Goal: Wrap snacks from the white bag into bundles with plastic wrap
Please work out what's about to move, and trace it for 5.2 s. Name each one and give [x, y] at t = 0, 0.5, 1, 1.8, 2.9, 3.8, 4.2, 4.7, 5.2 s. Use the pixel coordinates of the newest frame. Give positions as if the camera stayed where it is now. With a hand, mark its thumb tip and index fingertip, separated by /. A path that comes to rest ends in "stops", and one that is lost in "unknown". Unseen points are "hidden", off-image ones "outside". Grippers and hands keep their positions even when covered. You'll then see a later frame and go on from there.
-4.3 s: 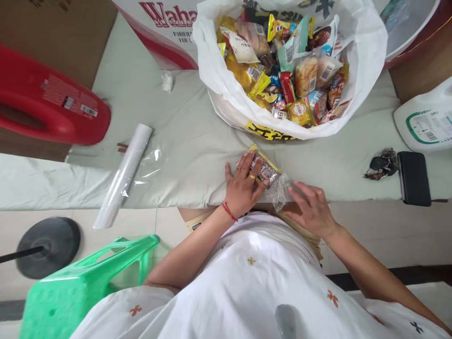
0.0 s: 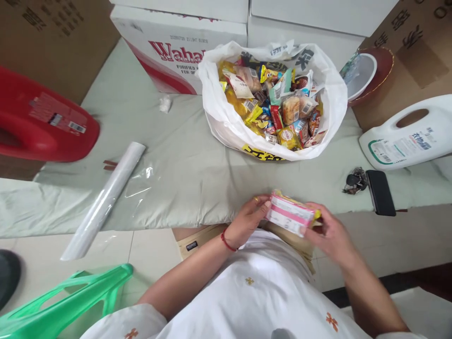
pink and yellow wrapped snack bundle: [291, 215] [403, 64] [345, 79] stops
roll of plastic wrap: [104, 201] [104, 201] [109, 193] [142, 190] [196, 199] [200, 207] [203, 208] [191, 212] [198, 208]
clear sheet of plastic wrap: hidden hidden hidden hidden [229, 182] [261, 189] [264, 190] [261, 192] [265, 192]
left hand: [272, 201]/[273, 202] [250, 209]/[249, 212] [95, 214]/[105, 222] [150, 220]/[125, 227] [201, 193]/[207, 187] [204, 196]/[202, 196] [215, 201]/[203, 197] [201, 199]/[191, 194] [208, 182]/[201, 172]
right hand: [303, 225]/[304, 207] [398, 88]/[438, 75] [308, 197]/[305, 194] [204, 198]/[204, 196] [242, 151]/[239, 165] [306, 162]/[295, 166] [312, 174]/[303, 177] [311, 177]/[303, 182] [307, 185]/[306, 183]

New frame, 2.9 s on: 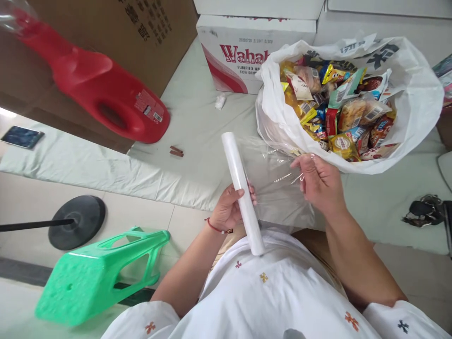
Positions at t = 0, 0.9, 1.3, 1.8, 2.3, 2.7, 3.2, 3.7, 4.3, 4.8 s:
roll of plastic wrap: [242, 193] [243, 201] [245, 202] [234, 203] [240, 200] [235, 194] [237, 199] [237, 200] [239, 200] [200, 187]
clear sheet of plastic wrap: [277, 184] [309, 197] [307, 198] [302, 200] [304, 200] [298, 198] [304, 199] [309, 197] [307, 199] [313, 202]
left hand: [249, 189]/[250, 184] [250, 191]/[244, 191] [256, 198]/[243, 191] [242, 193]/[232, 186] [249, 178]/[243, 167] [250, 167]/[250, 151] [247, 174]/[253, 157] [249, 176]/[254, 159] [257, 172]/[250, 155] [210, 162]/[194, 158]
right hand: [303, 156]/[290, 169] [374, 179]/[352, 180] [372, 193]/[355, 193] [368, 195]/[352, 198] [357, 202]/[352, 199] [338, 184]/[341, 186] [357, 201]/[353, 206] [369, 197]/[366, 201] [284, 195]/[281, 175] [287, 195]/[285, 175]

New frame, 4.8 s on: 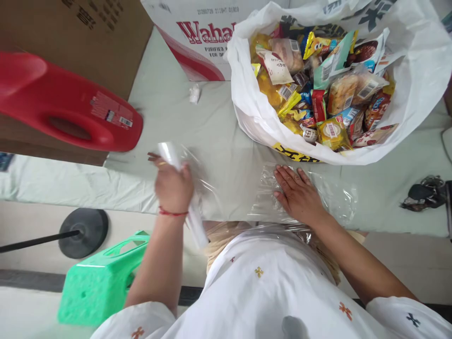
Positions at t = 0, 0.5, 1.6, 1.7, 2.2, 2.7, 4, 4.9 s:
roll of plastic wrap: [182, 195] [123, 200] [117, 201] stops
clear sheet of plastic wrap: [304, 198] [305, 200] [304, 198] [305, 198] [303, 199] [303, 196] [297, 194] [294, 195]
left hand: [190, 167]/[172, 164] [131, 163]/[123, 167] [273, 211]/[271, 187] [269, 209]/[265, 186] [287, 179]/[288, 160] [283, 178]/[282, 158] [276, 187]/[272, 165] [274, 184]/[272, 164]
right hand: [277, 192]/[273, 171] [278, 193]/[274, 171] [281, 173]/[277, 157] [280, 170]/[277, 155] [284, 172]/[279, 161] [334, 202]/[334, 181] [338, 178]/[335, 165] unknown

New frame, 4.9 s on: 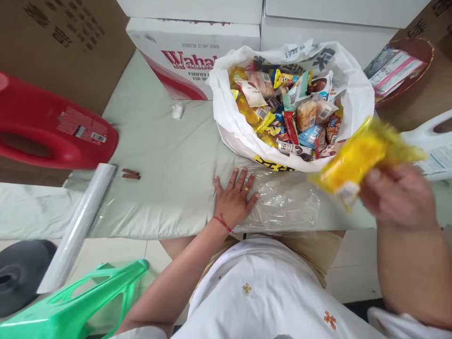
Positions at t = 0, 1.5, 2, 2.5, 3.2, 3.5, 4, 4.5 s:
yellow cake packet: hidden [265, 196] [265, 196] [265, 196] [265, 196] [265, 196] [261, 203] [273, 211]
white snack bar packet: [287, 148] [309, 208] [285, 198] [302, 191] [271, 194] [271, 193] [267, 193] [292, 200]

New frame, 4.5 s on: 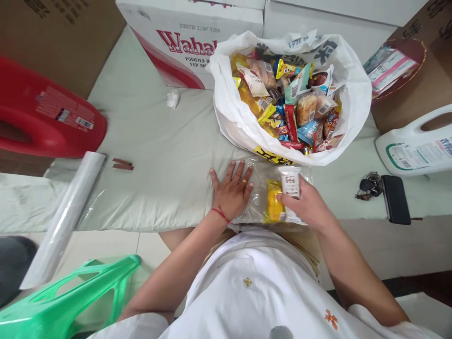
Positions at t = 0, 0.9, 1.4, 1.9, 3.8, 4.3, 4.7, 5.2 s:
yellow cake packet: [274, 201] [259, 190] stops
white snack bar packet: [291, 191] [266, 189] stops
red and green snack bar: [291, 123] [291, 123] [289, 116] [307, 199] [283, 186] stops
red snack bar packet: [292, 146] [292, 146] [292, 146] [292, 146] [349, 175] [279, 186] stops
left hand: [252, 183]/[254, 168] [256, 186]/[253, 168] [254, 185]/[252, 168] [255, 185]/[253, 168] [253, 184]/[253, 167] [253, 184]/[253, 168] [250, 178]/[250, 164] [239, 162]/[234, 159]
right hand: [278, 192]/[283, 184] [262, 184]/[274, 169] [287, 128]/[293, 125] [307, 185]/[307, 190] [348, 186]/[346, 186] [279, 193]/[278, 194] [268, 233]/[260, 236] [238, 223]/[233, 219]

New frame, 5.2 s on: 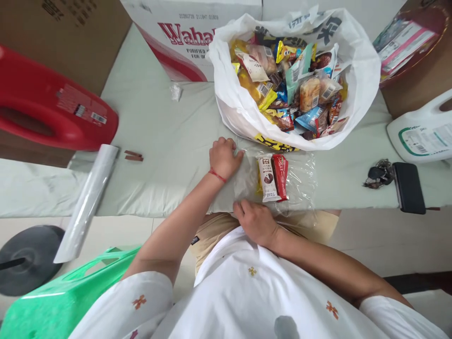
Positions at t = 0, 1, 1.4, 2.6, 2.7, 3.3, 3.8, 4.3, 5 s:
clear sheet of plastic wrap: [275, 183] [288, 184] [290, 184] [290, 184] [289, 184] [291, 183] [287, 183] [289, 188] [287, 183]
left hand: [241, 151]/[235, 149] [267, 144]/[267, 140] [270, 151]/[270, 145] [284, 197]/[290, 194] [284, 198]/[289, 193] [284, 198]/[290, 194] [286, 195]/[292, 192] [297, 174]/[294, 168] [280, 138]/[280, 144]
right hand: [241, 210]/[236, 207] [281, 220]/[281, 228] [293, 220]/[289, 227] [310, 177]/[310, 182] [314, 174]/[315, 177] [310, 164]/[311, 167] [301, 161]/[305, 167] [306, 162]/[308, 169] [305, 192]/[304, 189]

